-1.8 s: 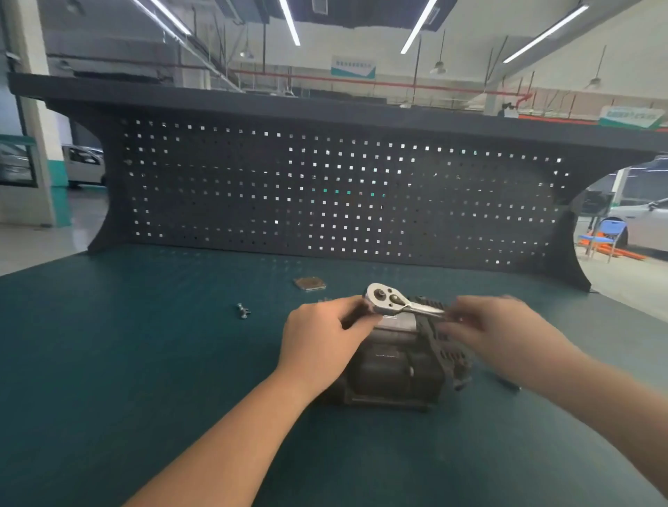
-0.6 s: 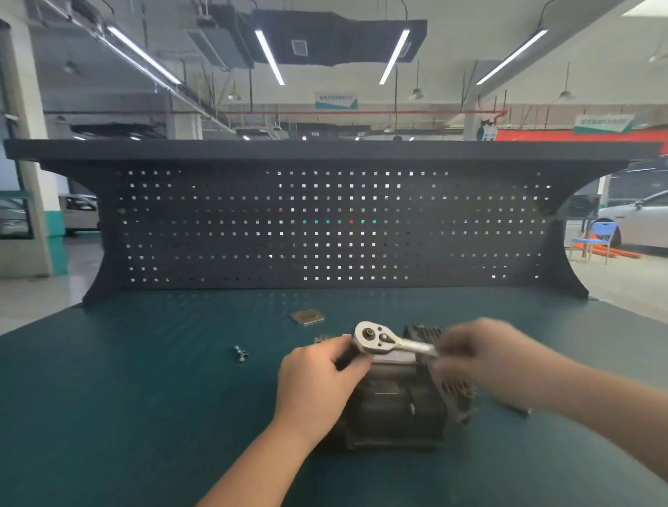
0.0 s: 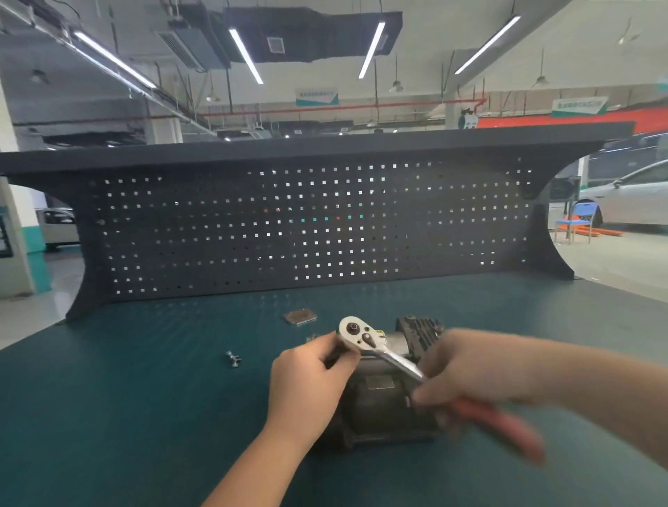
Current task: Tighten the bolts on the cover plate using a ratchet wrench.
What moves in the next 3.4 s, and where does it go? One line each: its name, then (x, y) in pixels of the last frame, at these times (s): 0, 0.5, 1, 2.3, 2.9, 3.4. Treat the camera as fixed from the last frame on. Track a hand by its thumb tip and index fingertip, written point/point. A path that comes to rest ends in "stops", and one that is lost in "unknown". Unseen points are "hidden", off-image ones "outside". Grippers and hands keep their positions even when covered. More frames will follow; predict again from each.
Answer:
red-handled ratchet wrench: (428, 383) (358, 411) (417, 392) (423, 380) (388, 389) (411, 325)
left hand: (359, 346)/(364, 335) (349, 337)/(345, 361) (352, 339)/(357, 340) (352, 351)/(354, 345) (358, 345)/(354, 339) (357, 334)/(357, 344)
right hand: (409, 399)/(426, 407) (329, 405)/(329, 431) (379, 386)/(403, 414) (394, 361)/(410, 396) (362, 380)/(360, 402) (394, 324)/(425, 339)

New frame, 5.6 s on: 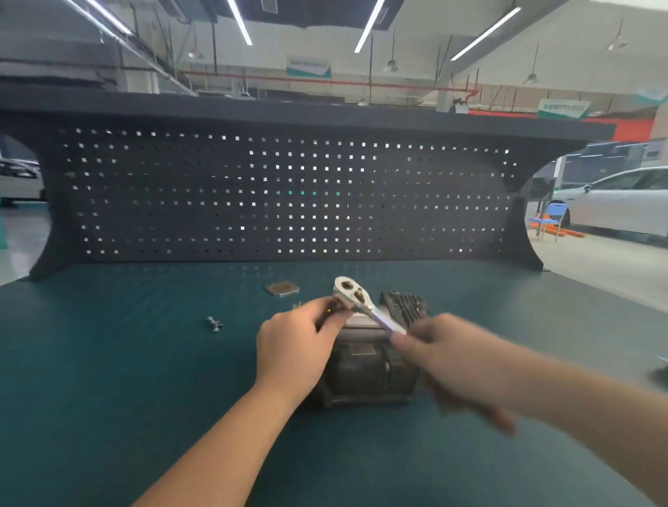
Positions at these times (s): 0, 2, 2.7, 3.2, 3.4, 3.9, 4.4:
red-handled ratchet wrench: (409, 341) (357, 364) (388, 356) (386, 354) (391, 351) (389, 352) (390, 297)
left hand: (346, 307)/(347, 308) (339, 323)/(333, 312) (339, 319)/(327, 326) (338, 318)/(329, 326) (339, 318)/(331, 322) (347, 315)/(335, 320) (353, 304)/(346, 316)
right hand: (384, 328)/(411, 364) (334, 334)/(327, 387) (356, 328)/(385, 386) (356, 329)/(386, 387) (355, 326)/(376, 382) (358, 327)/(393, 379) (373, 294)/(404, 320)

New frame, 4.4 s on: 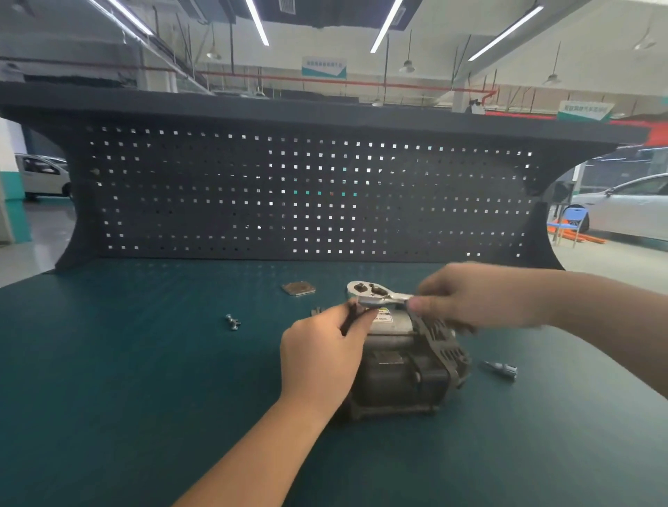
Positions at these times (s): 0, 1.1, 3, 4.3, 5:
red-handled ratchet wrench: (417, 302) (375, 392) (372, 409) (497, 313) (454, 324)
compressor assembly with warning label: (384, 359) (388, 347) (384, 356) (366, 357) (352, 362)
left hand: (378, 308)/(370, 319) (351, 346)/(349, 349) (345, 330)/(326, 350) (324, 313)/(318, 317) (334, 287)/(305, 307)
right hand: (400, 298)/(432, 326) (338, 355)/(345, 397) (342, 359)/(343, 390) (476, 292)/(478, 303) (462, 294)/(453, 329)

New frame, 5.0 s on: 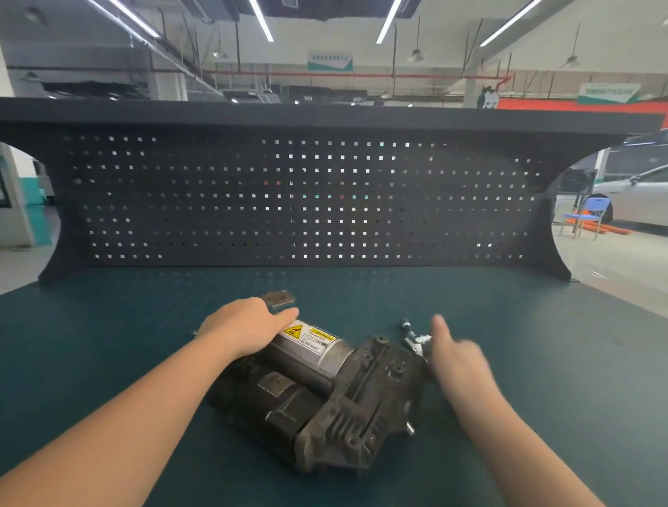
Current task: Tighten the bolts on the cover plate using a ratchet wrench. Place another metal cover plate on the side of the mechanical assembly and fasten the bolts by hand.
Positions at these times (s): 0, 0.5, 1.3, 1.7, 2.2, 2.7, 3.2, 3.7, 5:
red-handled ratchet wrench: (423, 348) (428, 366) (436, 397) stops
compressor assembly with warning label: (315, 387) (307, 393) (251, 379) (253, 369) (259, 376) stops
square metal cover plate: (279, 299) (279, 299) (279, 299) (279, 299) (279, 299) (278, 307) (355, 245) (317, 326) (320, 307)
left hand: (295, 305)/(265, 327) (229, 300)/(225, 345) (99, 324)/(146, 358) (232, 332)/(232, 323) (245, 321)/(214, 343) (217, 306)/(197, 332) (162, 247)/(172, 238) (235, 228)/(249, 250) (288, 269)/(302, 285)
right hand: (432, 315)/(423, 352) (380, 315)/(403, 355) (319, 333)/(322, 334) (315, 339)/(319, 344) (299, 286)/(298, 290) (273, 316)/(276, 313) (360, 227)/(338, 227) (311, 363)/(289, 303) (313, 349)/(287, 299)

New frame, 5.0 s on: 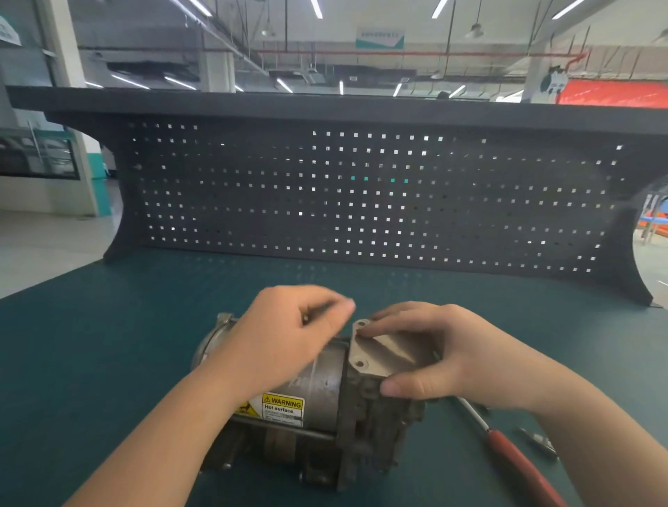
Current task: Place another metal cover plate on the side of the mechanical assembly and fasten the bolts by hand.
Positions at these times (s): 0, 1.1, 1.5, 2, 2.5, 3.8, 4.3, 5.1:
square metal cover plate: (391, 351) (383, 355) (383, 355) (372, 362) (373, 356) (384, 370) (384, 367) (383, 358)
bunch of small bolts: hidden (312, 286) (312, 314) (320, 322) (315, 317) (328, 325) (329, 326) (318, 320)
single small bolt: hidden (372, 298) (358, 357) (354, 362) (357, 359) (361, 357) (358, 356) (356, 361)
left hand: (352, 297)/(364, 313) (341, 257)/(339, 250) (348, 373)/(380, 315) (359, 381)/(387, 329) (353, 370)/(385, 322) (380, 388)/(398, 345) (367, 385)/(384, 348) (356, 360)/(390, 333)
right hand: (381, 397)/(350, 330) (378, 305)/(367, 288) (362, 367)/(358, 348) (353, 379)/(342, 351) (355, 368)/(332, 343) (359, 362)/(343, 358) (358, 362)/(353, 357) (357, 369)/(349, 355)

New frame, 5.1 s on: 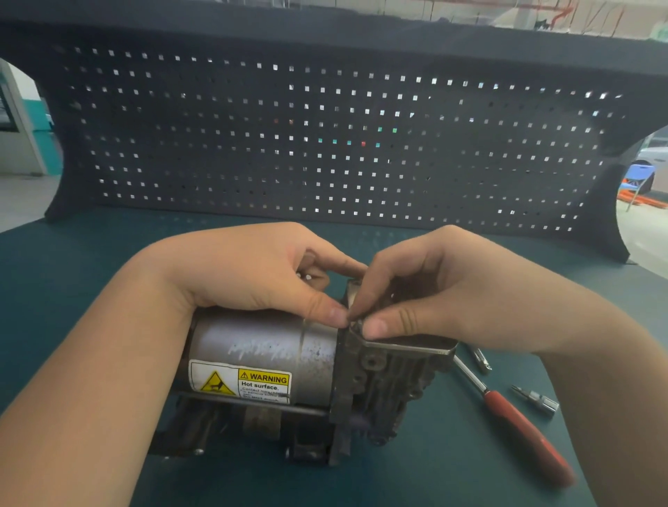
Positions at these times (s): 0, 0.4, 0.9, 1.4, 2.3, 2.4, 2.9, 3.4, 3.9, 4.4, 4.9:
square metal cover plate: (400, 322) (401, 315) (401, 315) (398, 316) (395, 321) (397, 321) (391, 322) (396, 323) (386, 317) (392, 311) (396, 308)
single small bolt: (357, 326) (365, 326) (362, 325) (362, 323) (358, 325) (358, 322) (356, 323) (368, 308) (442, 297) (437, 257) (426, 263)
left hand: (355, 325)/(395, 292) (354, 322)/(386, 282) (350, 330)/(388, 283) (354, 330)/(386, 291) (377, 285)/(373, 289) (379, 283)/(377, 287) (374, 279)/(374, 281) (371, 279)/(372, 283) (374, 320)/(398, 262) (379, 295)/(377, 286) (385, 287)/(396, 276)
right hand: (359, 336)/(348, 319) (358, 347)/(357, 320) (357, 343)/(359, 324) (363, 342)/(357, 315) (360, 343)/(342, 316) (358, 337)/(343, 315) (358, 333)/(347, 319) (369, 307)/(357, 301) (430, 302)/(441, 316) (445, 247)/(429, 259) (427, 259)/(417, 264)

